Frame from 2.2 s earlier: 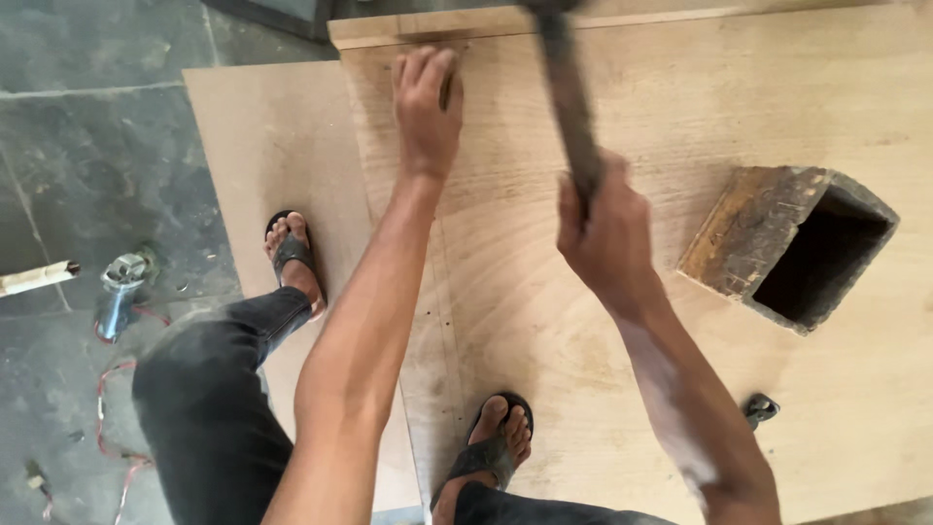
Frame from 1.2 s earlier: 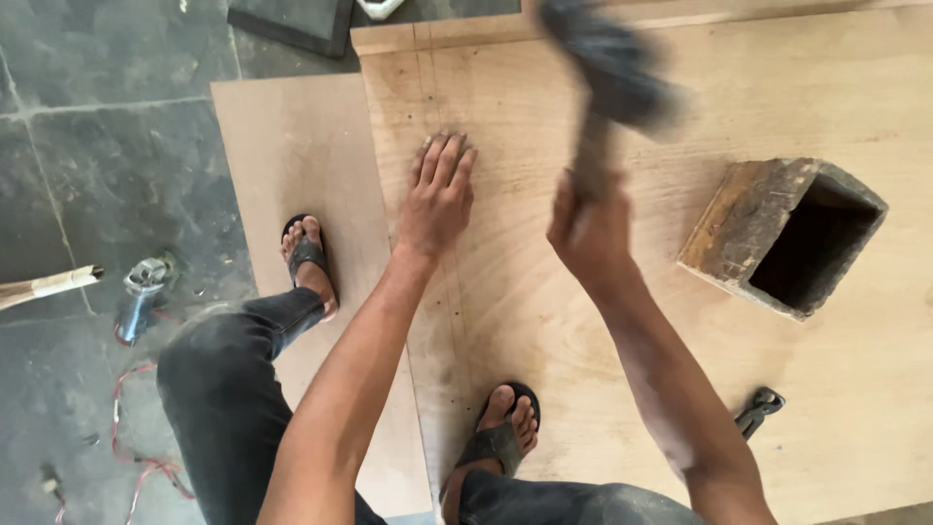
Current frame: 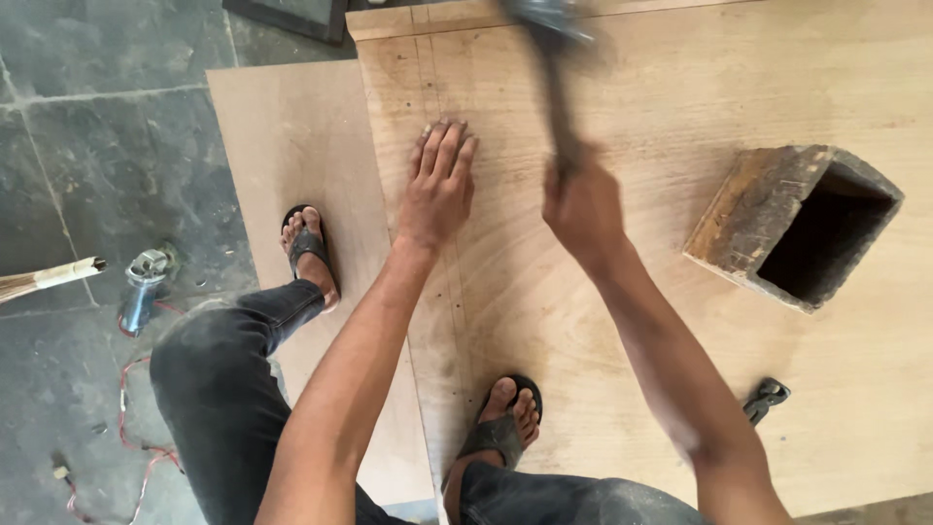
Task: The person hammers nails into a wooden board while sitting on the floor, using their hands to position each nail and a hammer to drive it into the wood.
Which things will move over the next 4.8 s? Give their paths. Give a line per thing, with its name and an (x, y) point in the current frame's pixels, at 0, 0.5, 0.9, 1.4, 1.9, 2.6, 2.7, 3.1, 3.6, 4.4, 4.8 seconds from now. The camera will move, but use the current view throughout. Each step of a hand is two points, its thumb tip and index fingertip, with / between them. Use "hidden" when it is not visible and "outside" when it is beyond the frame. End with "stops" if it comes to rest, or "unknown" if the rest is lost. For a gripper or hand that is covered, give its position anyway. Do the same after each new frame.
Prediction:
hammer with wooden handle: (558, 102) (532, 97) (531, 97) (532, 89) (523, 82) (514, 107) (515, 103) (507, 113) (678, 217) (541, 109) (555, 81)
left hand: (462, 171)/(469, 138) (464, 174)/(469, 138) (463, 173)/(468, 136) (462, 174)/(469, 138) (459, 174)/(465, 139) (460, 178)/(467, 141) (467, 179)/(473, 142) (460, 179)/(464, 143) (485, 80)/(472, 56) (466, 173)/(456, 128) (466, 169)/(456, 127)
right hand: (548, 160)/(566, 155) (540, 154)/(561, 140) (541, 155)/(564, 145) (536, 156)/(574, 107) (535, 163)/(545, 102) (519, 157)/(532, 96) (528, 158)/(538, 95) (518, 160)/(527, 98) (652, 223)/(652, 226) (554, 161)/(573, 158) (585, 105)/(610, 98)

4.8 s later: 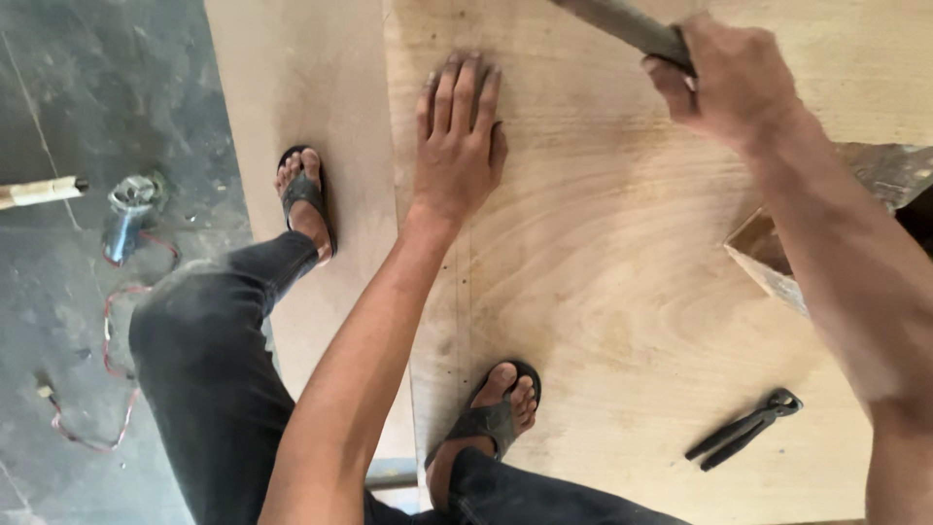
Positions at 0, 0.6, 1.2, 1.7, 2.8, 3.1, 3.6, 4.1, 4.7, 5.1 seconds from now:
hammer with wooden handle: (620, 22) (624, 23) (624, 35) (651, 51) (700, 93) (724, 187) (861, 226) (881, 235) (841, 182) (854, 137)
small metal nail: hidden hidden hidden hidden hidden hidden hidden hidden (802, 49) (696, 55)
left hand: (496, 121)/(491, 67) (503, 122)/(499, 63) (499, 125)/(497, 65) (500, 123)/(495, 64) (534, 20)/outside (537, 29)/outside (887, 322)/(900, 316) (915, 331)/(920, 321) (798, 74)/(836, 40) (684, 67)/(696, 48)
right hand: (653, 57)/(683, 52) (655, 57)/(684, 55) (651, 67)/(679, 61) (667, 47)/(686, 40) (659, 162)/(671, 176) (683, 215)/(685, 222) (813, 253)/(797, 262) (828, 257)/(822, 266) (793, 202)/(810, 210) (803, 160)/(816, 167)

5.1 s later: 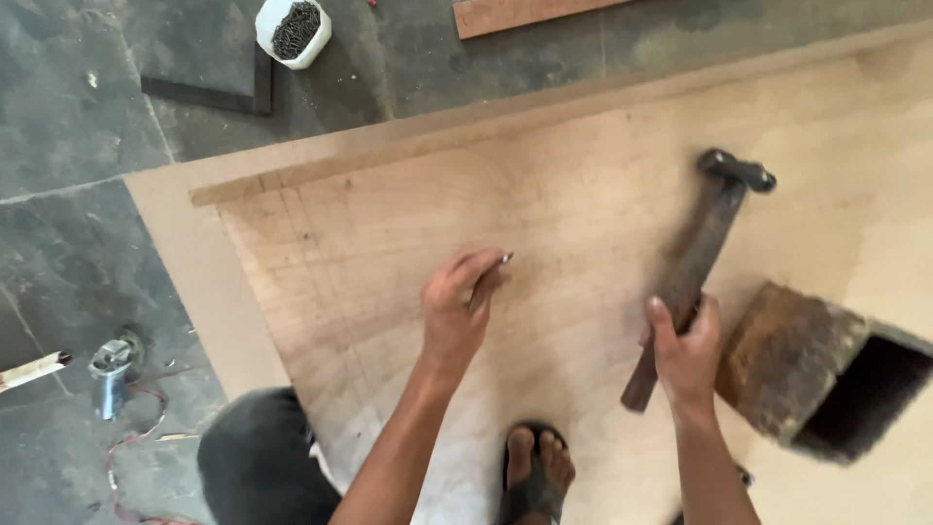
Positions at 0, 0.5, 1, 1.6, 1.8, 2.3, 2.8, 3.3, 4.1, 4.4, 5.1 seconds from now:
hammer with wooden handle: (692, 270) (678, 266) (688, 280) (666, 276) (665, 276) (665, 278) (666, 277) (665, 282) (626, 271) (579, 257) (652, 266)
small metal nail: (504, 260) (493, 175) hidden hidden hidden hidden hidden hidden hidden hidden (499, 172)
left hand: (498, 269)/(501, 256) (487, 184)/(481, 173) (489, 171)/(482, 170) (485, 172)/(477, 179) (482, 169)/(464, 198) (484, 170)/(468, 192) (486, 168)/(476, 186) (485, 168)/(460, 206) (498, 174)/(492, 178) (496, 176)/(490, 174) (498, 175)/(492, 168)
right hand: (653, 297)/(670, 296) (642, 290)/(657, 287) (653, 306)/(659, 301) (645, 311)/(641, 292) (645, 307)/(640, 289) (647, 309)/(639, 289) (656, 304)/(637, 289) (654, 305)/(635, 290) (624, 335)/(647, 313) (591, 315)/(614, 304) (619, 344)/(644, 329)

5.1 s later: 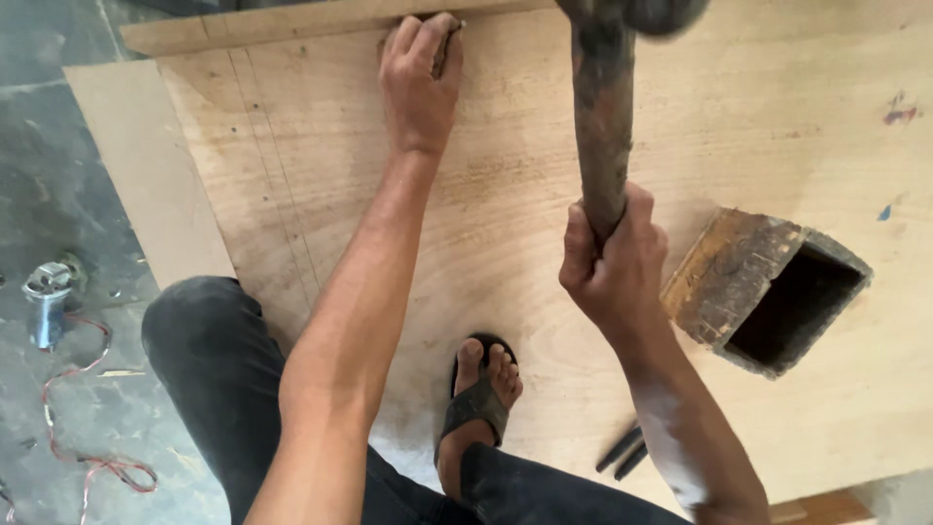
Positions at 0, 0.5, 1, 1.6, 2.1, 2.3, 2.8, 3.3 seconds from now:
hammer with wooden handle: (604, 117) (582, 138) (562, 146) (525, 142) (558, 128) (600, 149) (527, 141) (520, 143)
left hand: (460, 39)/(454, 25) (459, 41)/(452, 29) (453, 159)/(456, 123) (442, 188)/(453, 150) (443, 188)/(452, 149) (443, 190)/(451, 152) (444, 186)/(453, 147) (443, 183)/(452, 145)
right hand: (566, 204)/(592, 189) (556, 200)/(579, 188) (554, 206)/(580, 196) (540, 209)/(563, 198) (558, 212)/(586, 198) (557, 216)/(576, 210) (536, 204)/(559, 191) (532, 204)/(557, 191)

